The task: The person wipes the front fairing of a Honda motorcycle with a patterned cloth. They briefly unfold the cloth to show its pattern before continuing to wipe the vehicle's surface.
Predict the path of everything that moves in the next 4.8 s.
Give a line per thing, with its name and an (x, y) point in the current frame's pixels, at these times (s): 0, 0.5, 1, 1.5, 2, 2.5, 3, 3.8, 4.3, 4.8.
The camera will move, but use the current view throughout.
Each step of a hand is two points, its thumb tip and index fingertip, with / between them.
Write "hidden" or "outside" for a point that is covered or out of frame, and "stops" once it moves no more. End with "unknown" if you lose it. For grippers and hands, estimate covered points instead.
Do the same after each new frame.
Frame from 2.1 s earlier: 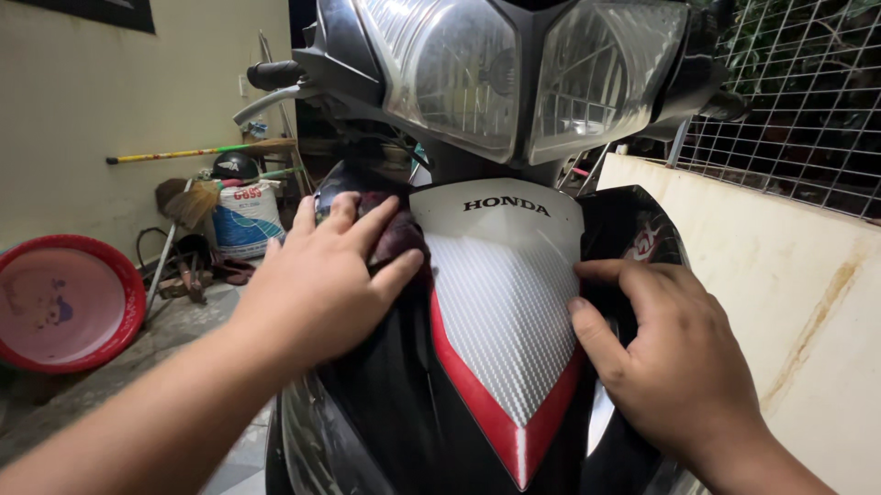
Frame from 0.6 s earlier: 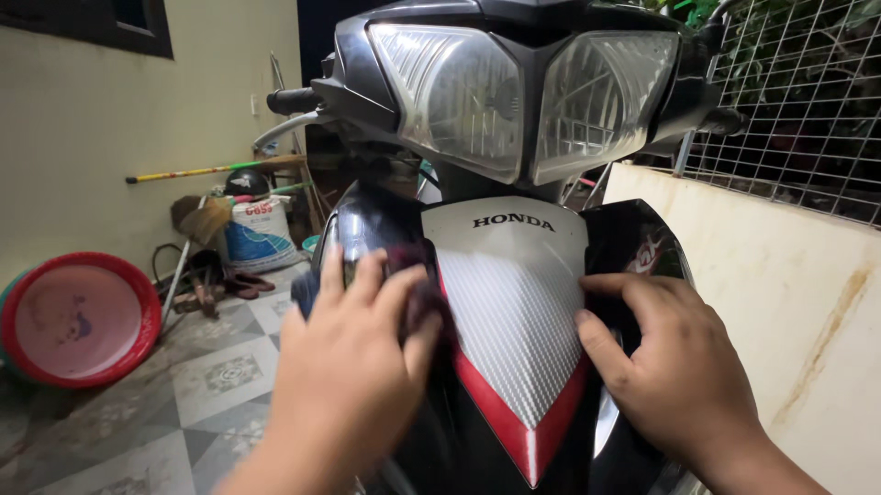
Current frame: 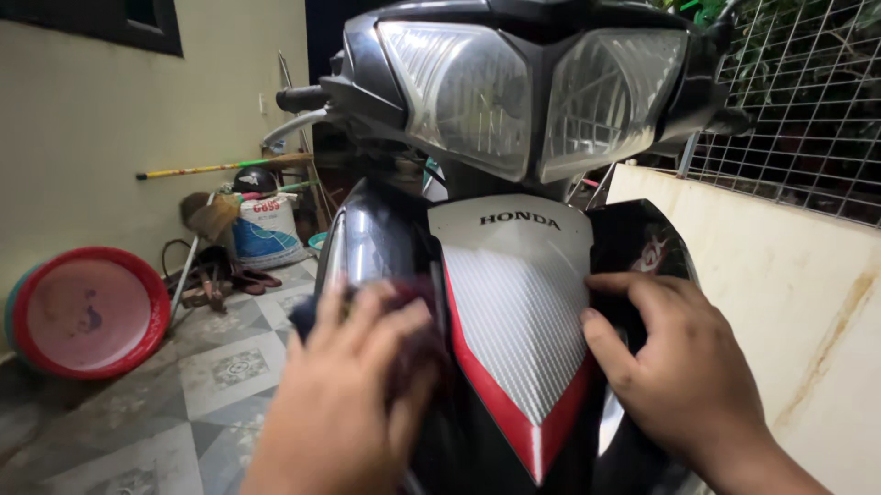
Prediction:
dark red and blue patterned cloth: (383, 316) (346, 307) (348, 300) (380, 284) (398, 264) (395, 260) (403, 276) (404, 271) (405, 259) (402, 304)
left hand: (437, 379)/(426, 320) (374, 379)/(385, 357) (361, 349)/(369, 315) (410, 315)/(398, 257) (420, 293)/(413, 239) (417, 293)/(404, 237) (433, 309)/(420, 255) (437, 314)/(415, 250) (436, 286)/(420, 236) (443, 333)/(425, 266)

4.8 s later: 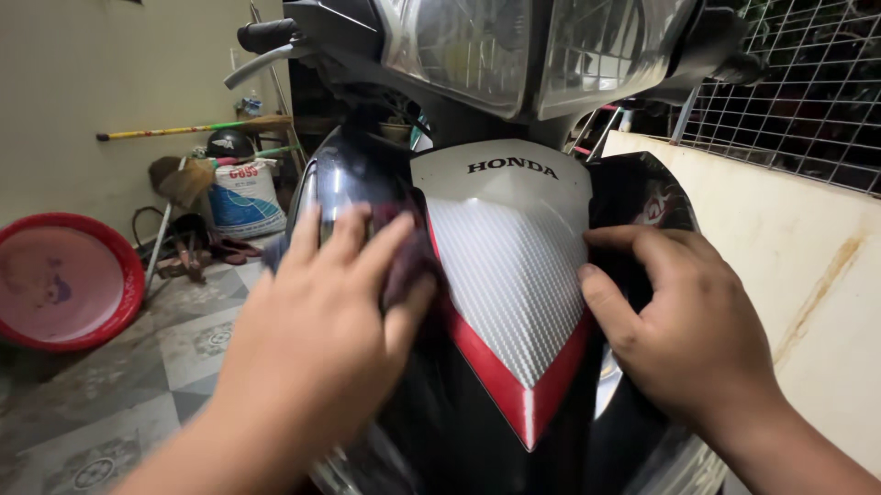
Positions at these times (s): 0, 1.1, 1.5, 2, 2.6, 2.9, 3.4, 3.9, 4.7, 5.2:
dark red and blue patterned cloth: (385, 261) (386, 224) (396, 270) (375, 295) (379, 277) (384, 222) (381, 154) (391, 278) (374, 199) (380, 247)
left hand: (431, 292)/(410, 220) (440, 263)/(410, 199) (457, 325)/(425, 230) (454, 366)/(407, 258) (438, 328)/(407, 228) (424, 268)/(391, 191) (411, 180)/(390, 141) (431, 335)/(407, 236) (411, 233)/(373, 169) (417, 293)/(390, 206)

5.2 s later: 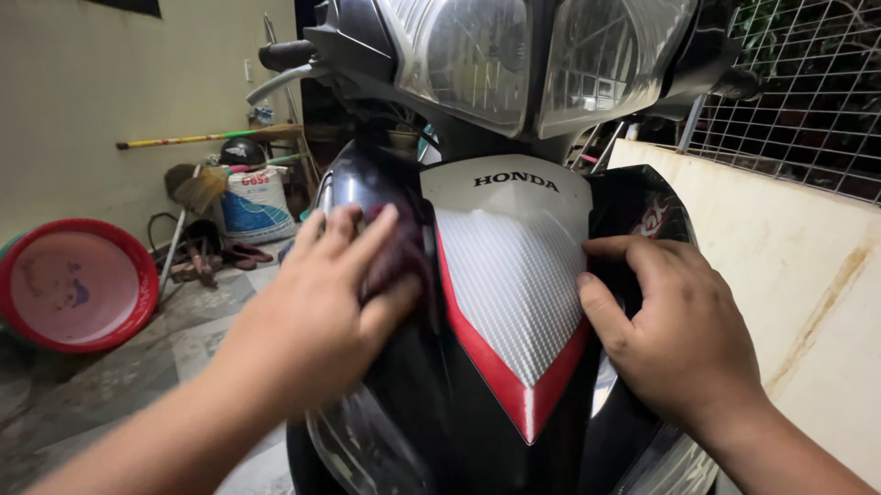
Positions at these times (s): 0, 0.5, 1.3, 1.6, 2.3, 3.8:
dark red and blue patterned cloth: (387, 256) (393, 300) (392, 266) (385, 250) (481, 197) (630, 399)
left hand: (420, 299)/(396, 218) (452, 359)/(414, 260) (426, 308)/(397, 226) (420, 293)/(386, 224) (486, 201)/(496, 212) (463, 309)/(439, 246)
right hand: (589, 288)/(592, 259) (590, 288)/(593, 259) (588, 289)/(592, 259) (590, 289)/(592, 262) (723, 374)/(557, 262) (612, 406)/(604, 368)

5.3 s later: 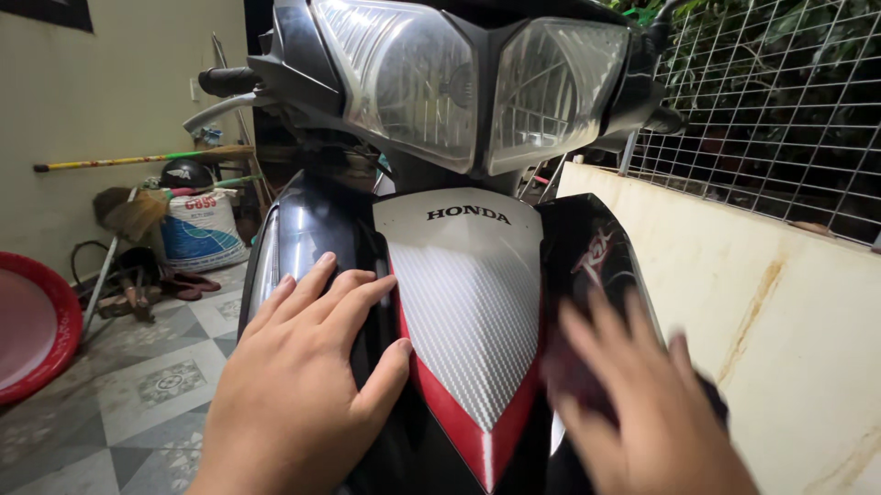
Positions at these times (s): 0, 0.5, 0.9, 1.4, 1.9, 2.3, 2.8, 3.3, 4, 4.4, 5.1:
dark red and blue patterned cloth: (592, 371) (601, 436) (574, 283) (590, 339) (591, 458) (582, 298) (572, 255) (575, 322) (574, 262) (598, 379) (590, 356)
right hand: (569, 414)/(571, 307) (544, 478)/(538, 404) (560, 315)/(551, 256) (575, 389)/(591, 274) outside/(541, 394) (564, 338)/(584, 280) (540, 285)/(566, 235) (559, 355)/(562, 289) (556, 281)/(557, 240) (556, 412)/(554, 335) (558, 383)/(558, 312)

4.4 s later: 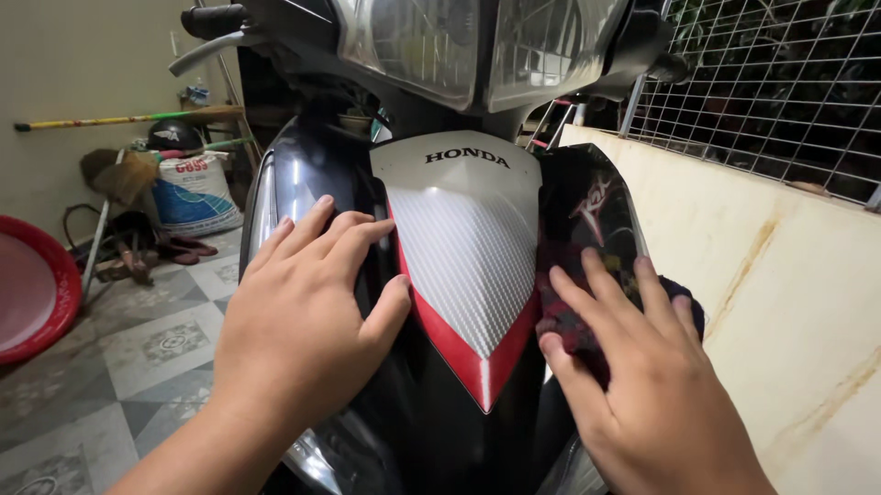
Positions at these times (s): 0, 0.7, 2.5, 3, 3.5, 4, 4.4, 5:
dark red and blue patterned cloth: (595, 309) (587, 290) (579, 224) (583, 265) (565, 327) (545, 397) (590, 216) (587, 194)
right hand: (554, 340)/(553, 271) (556, 315)/(557, 251) (548, 242)/(557, 195) (554, 302)/(553, 232) unknown

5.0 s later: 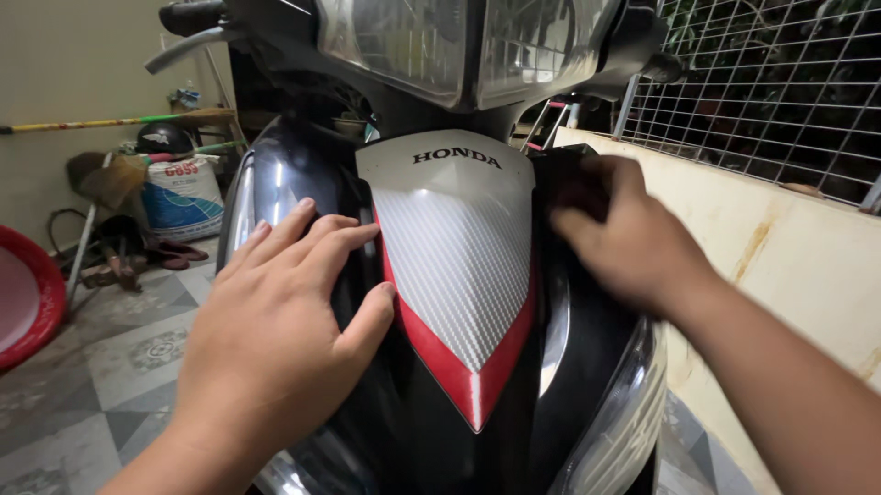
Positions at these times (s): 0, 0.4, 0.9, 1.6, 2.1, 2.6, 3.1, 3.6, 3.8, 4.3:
dark red and blue patterned cloth: (581, 193) (594, 312) (585, 279) (571, 162) (582, 245) (604, 334) (599, 329) (570, 241) (603, 345) (580, 283)
right hand: (559, 226)/(589, 179) (551, 380)/(557, 282) (554, 301)/(556, 232) (561, 190)/(554, 159) (565, 277)/(553, 224) (554, 401)/(552, 307) (536, 363)/(550, 276) (542, 276)/(552, 211) (539, 402)/(548, 306) (541, 307)/(558, 233)

